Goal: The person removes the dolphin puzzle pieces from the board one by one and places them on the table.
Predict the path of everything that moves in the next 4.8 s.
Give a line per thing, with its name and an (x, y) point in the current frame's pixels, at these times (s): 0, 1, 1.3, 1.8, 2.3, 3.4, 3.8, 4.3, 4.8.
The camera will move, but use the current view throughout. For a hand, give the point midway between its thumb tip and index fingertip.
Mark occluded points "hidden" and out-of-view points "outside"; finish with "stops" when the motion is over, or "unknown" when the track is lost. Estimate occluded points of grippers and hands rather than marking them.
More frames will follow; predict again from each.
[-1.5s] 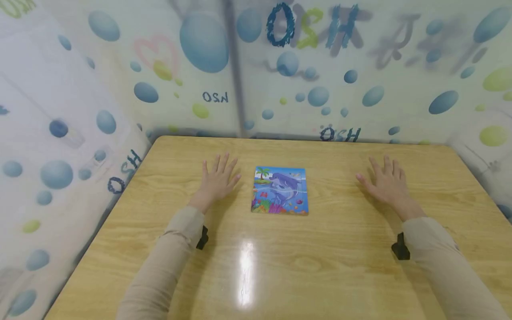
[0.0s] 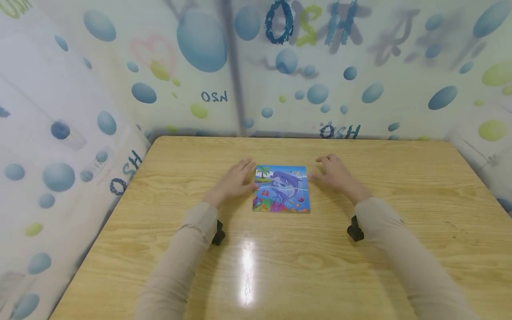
palm tree puzzle piece: (264, 172) (264, 172) (264, 172) (263, 173) (263, 172) (262, 172) (264, 172) (295, 169) (315, 169)
right hand: (309, 168) (271, 172) (264, 173) (263, 174) (261, 174) (258, 172) (266, 170) (290, 166) (312, 166)

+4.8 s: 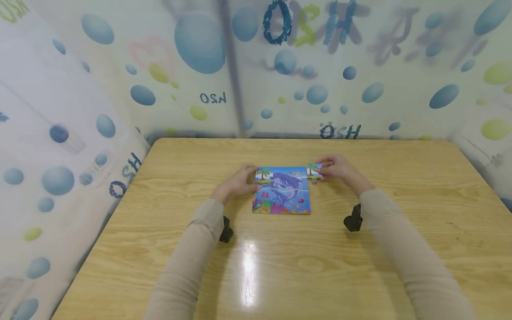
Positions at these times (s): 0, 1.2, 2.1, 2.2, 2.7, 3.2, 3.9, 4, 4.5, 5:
dolphin head puzzle piece: (282, 174) (282, 174) (282, 174) (282, 174) (277, 174) (279, 174) (280, 174) (281, 173) (299, 168) (322, 168)
right hand: (312, 167) (306, 166) (273, 176) (273, 176) (272, 175) (274, 175) (278, 172) (279, 171) (297, 166) (321, 165)

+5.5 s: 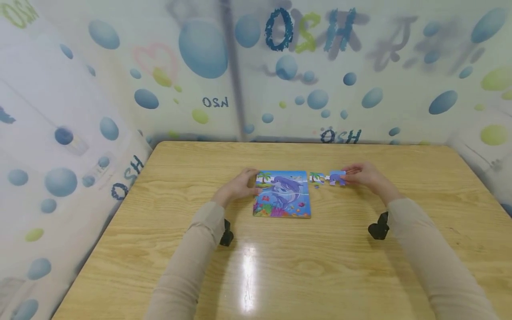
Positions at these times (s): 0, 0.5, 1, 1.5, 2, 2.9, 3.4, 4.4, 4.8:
sky corner puzzle piece: (299, 178) (299, 178) (299, 178) (299, 178) (299, 178) (296, 177) (296, 176) (301, 172) (319, 169)
right hand: (337, 174) (338, 176) (333, 168) (300, 173) (291, 179) (290, 179) (289, 178) (295, 174) (315, 171)

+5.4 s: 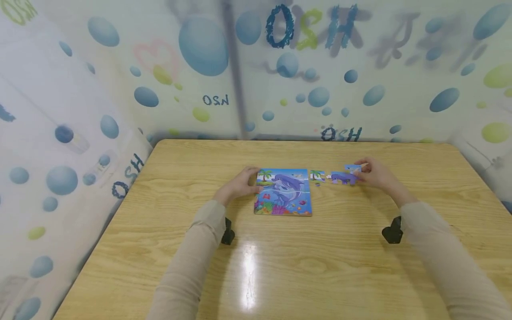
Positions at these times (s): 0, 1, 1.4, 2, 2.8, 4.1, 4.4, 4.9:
sky corner puzzle piece: (354, 169) (360, 176) stops
right hand: (349, 169) (360, 174) (353, 167) (303, 169) (262, 188) (258, 189) (260, 191) (264, 189)

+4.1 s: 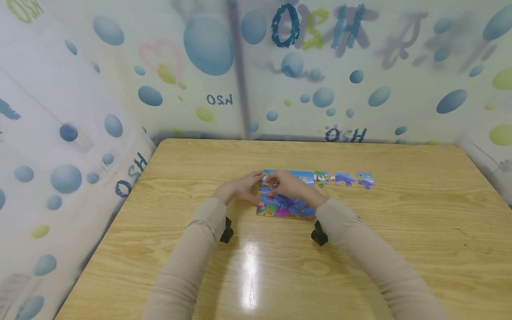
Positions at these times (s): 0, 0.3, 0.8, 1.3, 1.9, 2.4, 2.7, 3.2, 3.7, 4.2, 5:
blue water puzzle piece with shoreline: (267, 191) (268, 191) (272, 190) (298, 184) (327, 186) (325, 193) stops
dolphin body puzzle piece: (285, 198) (285, 198) (285, 198) (285, 198) (285, 198) (285, 198) (285, 198) (285, 198) (285, 198) (285, 198) (284, 186)
right hand: (262, 190) (263, 192) (267, 190) (292, 182) (321, 184) (319, 191) (321, 190) (315, 184) (291, 184) (281, 190) (280, 186)

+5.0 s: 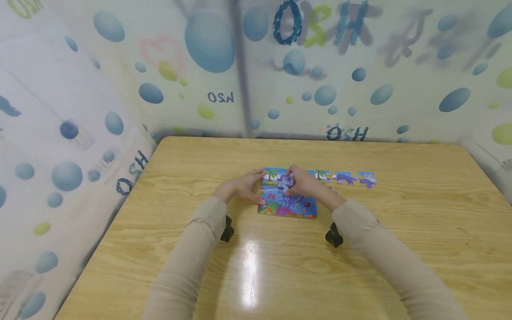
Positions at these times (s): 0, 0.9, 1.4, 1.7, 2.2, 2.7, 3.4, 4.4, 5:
dolphin body puzzle piece: (286, 185) (309, 182) (341, 184) (347, 189) stops
right hand: (281, 185) (304, 180) (335, 183) (344, 187) (347, 194) (340, 188) (296, 187) stops

